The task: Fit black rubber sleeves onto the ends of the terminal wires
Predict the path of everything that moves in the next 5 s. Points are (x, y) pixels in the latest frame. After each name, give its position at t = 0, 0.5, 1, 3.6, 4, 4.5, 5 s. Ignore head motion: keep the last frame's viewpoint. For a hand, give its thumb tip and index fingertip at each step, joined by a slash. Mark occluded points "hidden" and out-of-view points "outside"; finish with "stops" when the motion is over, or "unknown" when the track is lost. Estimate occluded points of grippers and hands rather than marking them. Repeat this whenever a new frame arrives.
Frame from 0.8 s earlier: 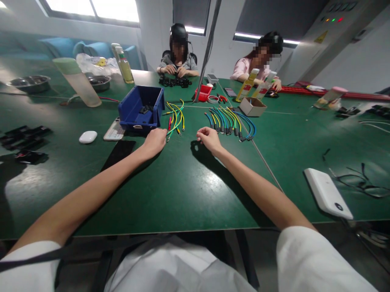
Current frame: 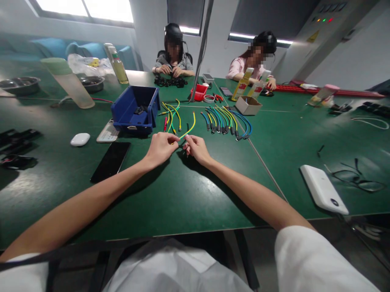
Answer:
yellow terminal wire: (192, 127) (201, 126) (201, 128) (198, 129) (197, 129) (198, 130) (201, 129)
black rubber sleeve: hidden hidden hidden hidden hidden (150, 124) (171, 150)
left hand: (177, 144)/(180, 141) (182, 149)/(184, 148) (170, 138)/(169, 138) unknown
right hand: (186, 135)/(183, 142) (188, 136)/(190, 138) stops

